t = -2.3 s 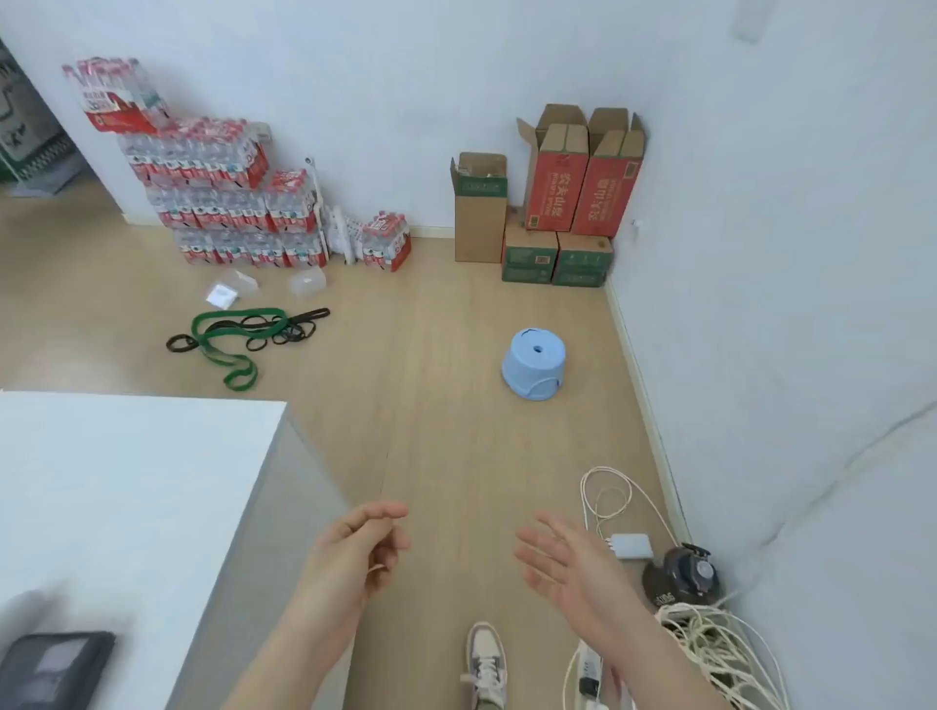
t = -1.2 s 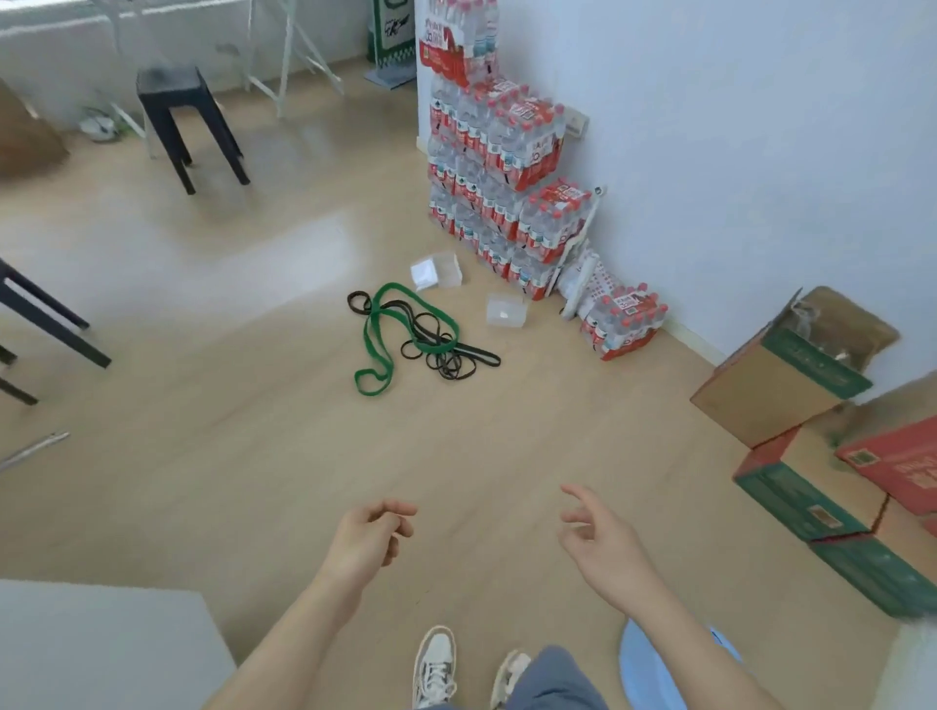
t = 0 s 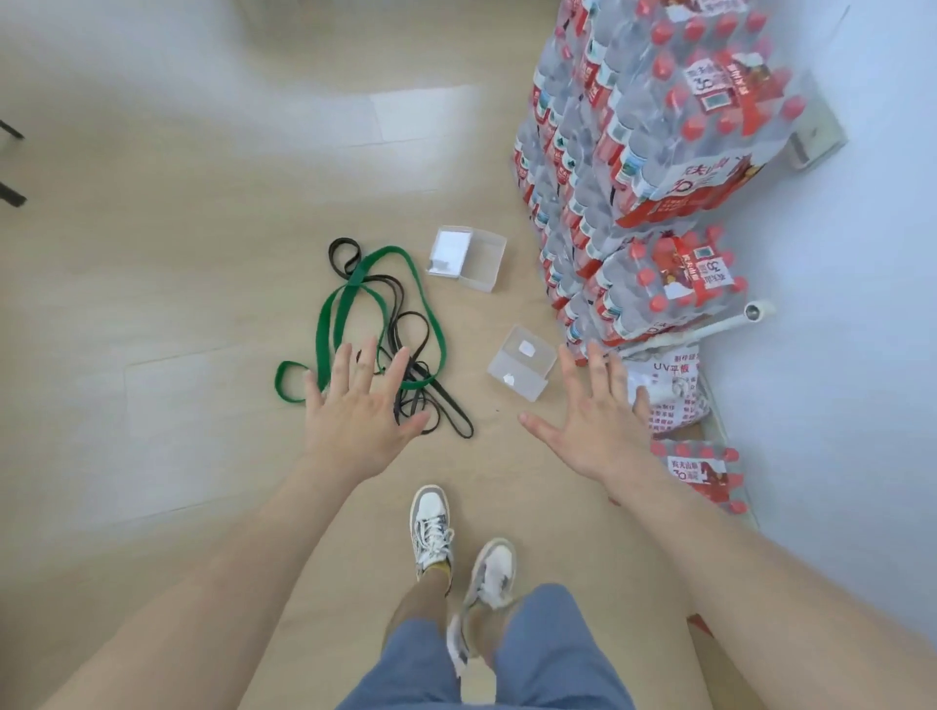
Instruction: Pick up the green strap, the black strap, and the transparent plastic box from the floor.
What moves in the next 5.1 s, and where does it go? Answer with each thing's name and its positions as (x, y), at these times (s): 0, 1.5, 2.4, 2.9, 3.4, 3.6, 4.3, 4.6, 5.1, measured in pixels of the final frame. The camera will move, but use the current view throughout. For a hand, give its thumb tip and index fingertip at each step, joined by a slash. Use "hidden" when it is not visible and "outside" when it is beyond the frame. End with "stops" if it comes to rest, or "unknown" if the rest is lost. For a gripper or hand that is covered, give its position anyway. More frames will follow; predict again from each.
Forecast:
green strap: (359, 325) (359, 325) (359, 325) (384, 321) (404, 295) (389, 308) (462, 642) (472, 635) (490, 612)
black strap: (406, 351) (416, 343) (397, 345) (416, 328) (398, 284) (406, 302) (443, 602) (485, 634) (517, 657)
transparent plastic box with white insert: (466, 256) (466, 256) (456, 265) (510, 278) (570, 306) (639, 333) (724, 641) (663, 628) (601, 598)
transparent plastic box with small sticker: (523, 363) (502, 302) (490, 321) (501, 337) (519, 379) (552, 377) (602, 641) outside (606, 664)
left hand: (425, 403)/(400, 342) (435, 345)/(434, 333) (391, 328)/(355, 307) (421, 334)/(425, 305) (391, 275)/(363, 242) (391, 276)/(350, 216) (461, 630)/(475, 555) (497, 667)/(506, 599) (548, 610)/(552, 590)
right hand: (522, 407)/(568, 339) (463, 326)/(461, 302) (471, 280)/(443, 276) (510, 302)/(491, 288) (552, 340)/(540, 317) (600, 363)/(595, 335) (685, 670)/(688, 630) (649, 705)/(636, 658) (626, 654)/(602, 616)

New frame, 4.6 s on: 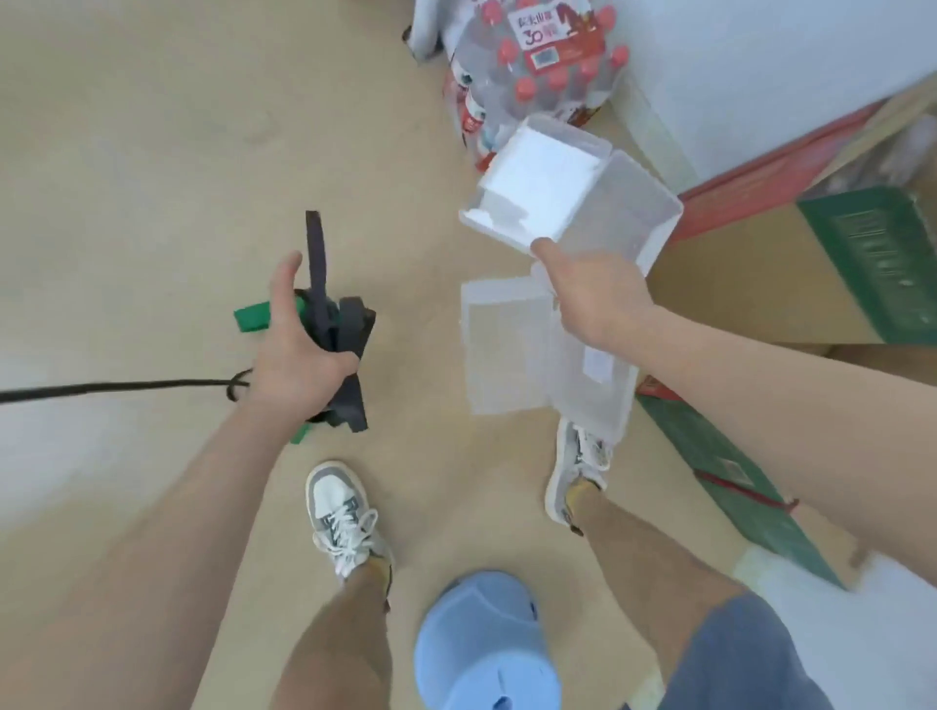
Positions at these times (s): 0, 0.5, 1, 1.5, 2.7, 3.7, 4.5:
green strap: (286, 340) (376, 352) (398, 410) (398, 410) (398, 410) (391, 394) (409, 408)
black strap: (334, 344) (447, 389) (452, 397) (452, 397) (431, 386) (451, 430) (454, 433)
transparent plastic box with white insert: (574, 198) (514, 279) (525, 281) stops
transparent plastic box with small sticker: (545, 351) (546, 339) (568, 367) stops
left hand: (349, 359)/(303, 252) (450, 313)/(447, 291) (429, 326)/(432, 314) (412, 615)/(442, 563) (403, 418)/(401, 404) (457, 460)/(448, 439) (434, 424)/(441, 419)
right hand: (585, 288)/(548, 243) (558, 310)/(517, 286) (553, 340)/(530, 339) (563, 485)/(531, 457) (473, 406)/(468, 396) (441, 438)/(442, 429) (474, 435)/(461, 430)

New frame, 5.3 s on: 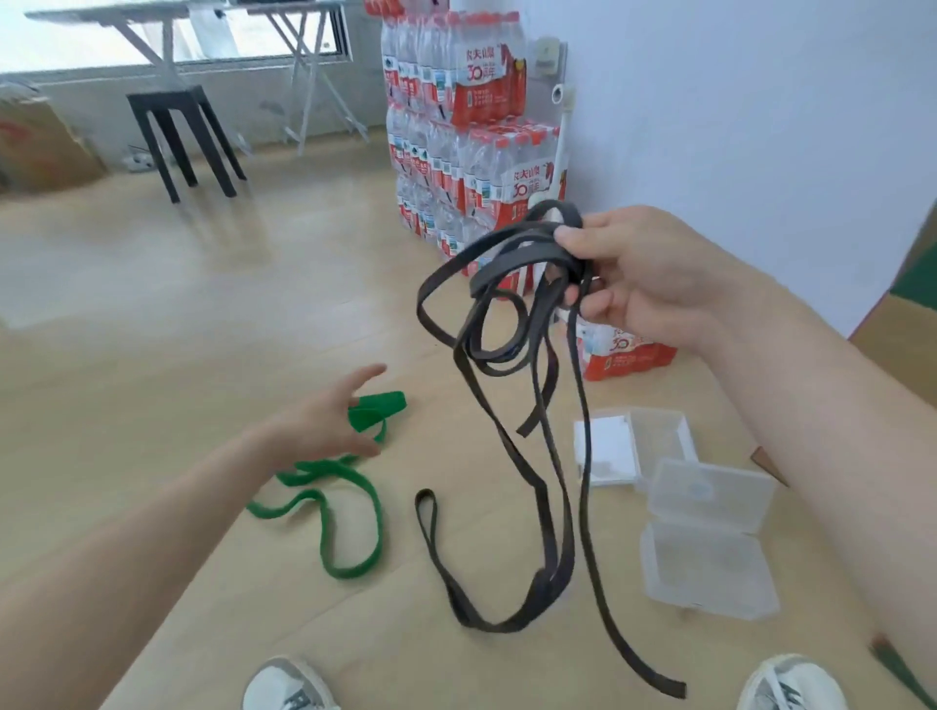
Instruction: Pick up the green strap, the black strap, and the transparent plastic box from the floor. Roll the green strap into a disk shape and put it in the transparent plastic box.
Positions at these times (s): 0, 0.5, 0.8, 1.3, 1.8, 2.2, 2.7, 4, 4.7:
green strap: (340, 476) (312, 451) (312, 451) (312, 451) (312, 451) (309, 459) (272, 464) (240, 384) (5, 342)
black strap: (520, 381) (596, 414) (571, 387) (597, 386) (493, 463) (432, 556) stops
left hand: (372, 448)/(384, 369) (584, 473)/(573, 477) (516, 408)/(484, 416) (524, 357)/(521, 349) (378, 566)/(394, 538) (277, 578)/(278, 575) (132, 510)/(119, 498) (196, 336)/(206, 315) outside
right hand: (552, 241)/(540, 248) (574, 250)/(566, 257) (616, 339)/(599, 334) (561, 441)/(547, 424) (522, 534)/(500, 507) (541, 586)/(472, 576) (537, 555)/(519, 536) (169, 149)/(183, 215) (36, 550)/(76, 474)

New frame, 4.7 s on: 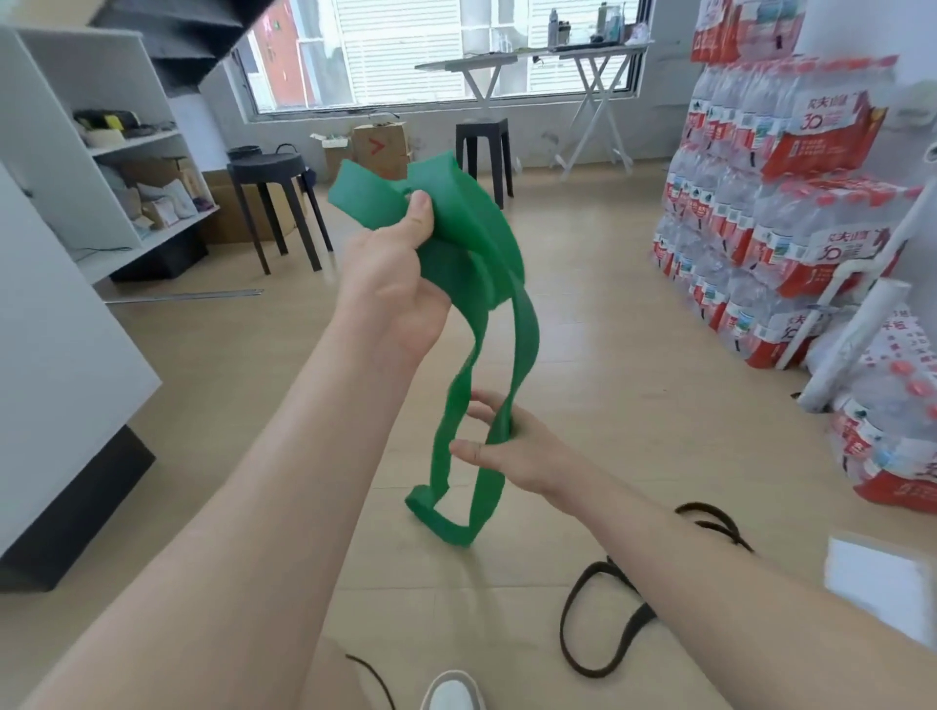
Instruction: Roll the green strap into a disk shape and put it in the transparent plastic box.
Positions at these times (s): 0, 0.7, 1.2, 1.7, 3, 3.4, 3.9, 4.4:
green strap: (461, 307) (525, 435) (472, 456) (485, 447) (533, 423) (529, 428) (573, 445) (559, 430)
left hand: (435, 202)/(445, 194) (514, 537)/(557, 508) (442, 312)/(464, 305) (424, 336)/(419, 380) (511, 231)/(521, 261) (530, 266)/(527, 276) (542, 273)/(554, 255) (547, 313)/(557, 294)
right hand: (445, 445)/(457, 404) (486, 233)/(488, 242) (545, 297)/(537, 352) (529, 332)/(517, 327) (532, 333)/(514, 338) (534, 333)/(521, 320) (562, 307)/(538, 317) (565, 321)/(555, 315)

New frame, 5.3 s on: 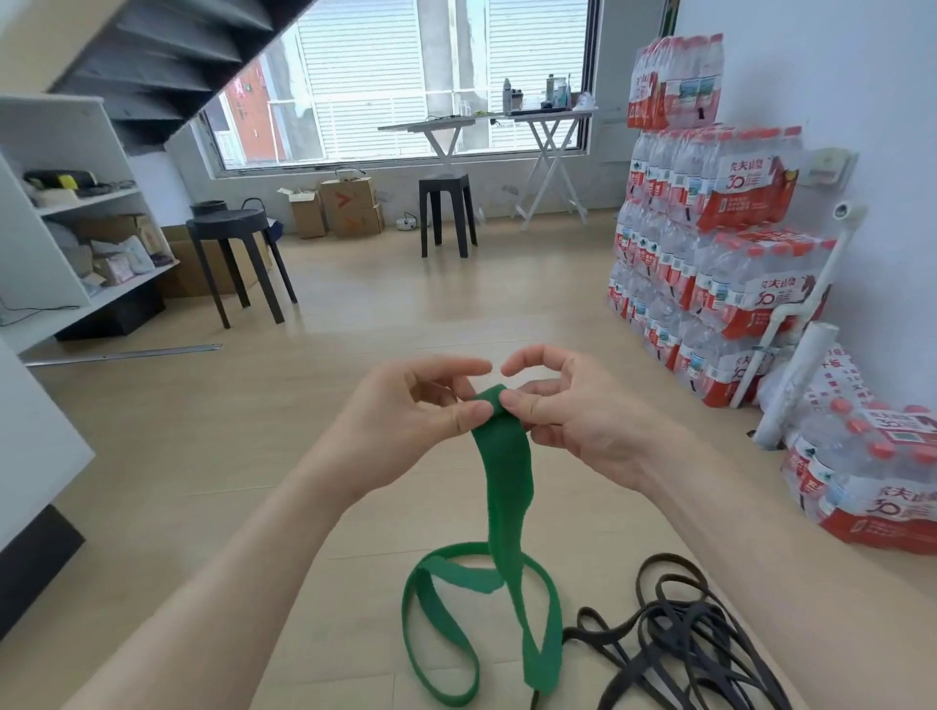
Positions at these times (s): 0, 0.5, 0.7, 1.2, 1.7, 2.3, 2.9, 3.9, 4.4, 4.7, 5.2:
green strap: (501, 520) (478, 519) (488, 518) (483, 519) (495, 519) (481, 526) (496, 538) (485, 514) (487, 512) (499, 532) (474, 517)
left hand: (487, 406)/(493, 372) (485, 441)/(493, 377) (466, 421)/(483, 373) (451, 403)/(494, 361) (470, 423)/(512, 349) (478, 430)/(472, 368) (440, 453)/(466, 408) (478, 401)/(466, 357) (466, 429)/(461, 362) (464, 463)/(502, 407) (506, 431)/(498, 371)
right hand: (495, 398)/(501, 376) (484, 397)/(475, 404) (472, 394)/(490, 396) (465, 384)/(473, 395) (482, 402)/(489, 401) (463, 391)/(449, 420) (454, 453)/(475, 412) (463, 413)/(469, 403) (461, 444)/(457, 414) (457, 400)/(500, 404) (494, 380)/(496, 392)

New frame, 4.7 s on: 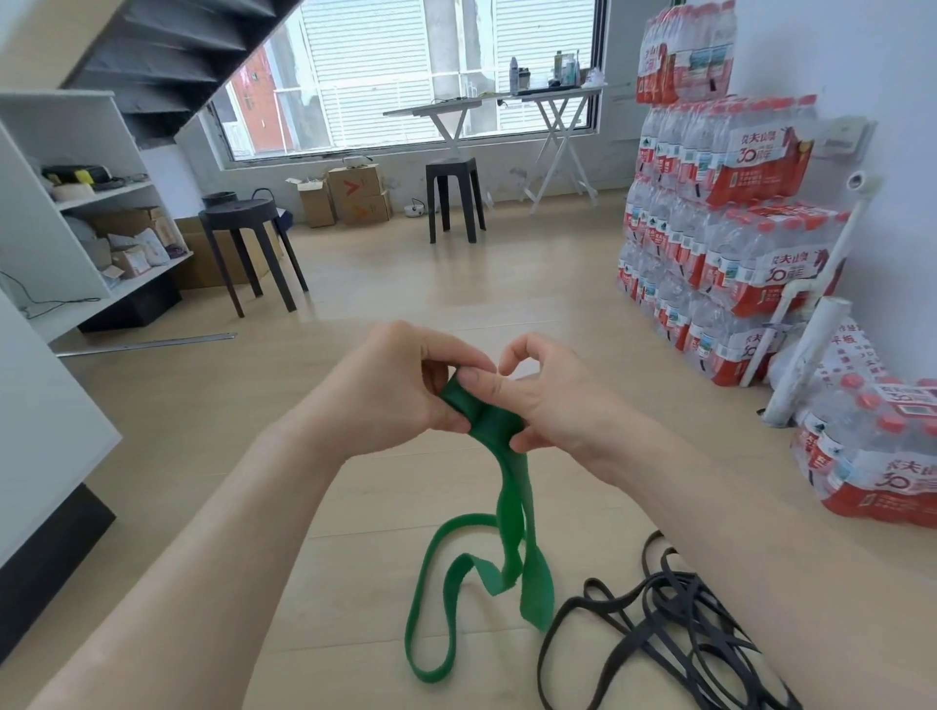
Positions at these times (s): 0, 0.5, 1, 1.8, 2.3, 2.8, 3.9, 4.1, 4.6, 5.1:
green strap: (498, 490) (472, 473) (471, 495) (487, 450) (471, 471) (490, 457) (509, 439) (496, 440) (510, 440) (520, 461)
left hand: (465, 428)/(499, 373) (501, 391)/(494, 338) (478, 414)/(523, 304) (503, 368)/(472, 345) (489, 401)/(481, 381) (504, 378)/(483, 350) (522, 355)/(482, 330) (508, 351)/(469, 326) (476, 337)/(449, 295) (470, 382)/(479, 328)
right hand: (456, 366)/(499, 372) (489, 345)/(493, 358) (458, 440)/(461, 368) (511, 350)/(502, 318) (487, 401)/(484, 363) (501, 371)/(508, 340) (509, 331)/(515, 301) (506, 338)/(500, 313) (478, 388)/(486, 379) (483, 334)/(493, 394)

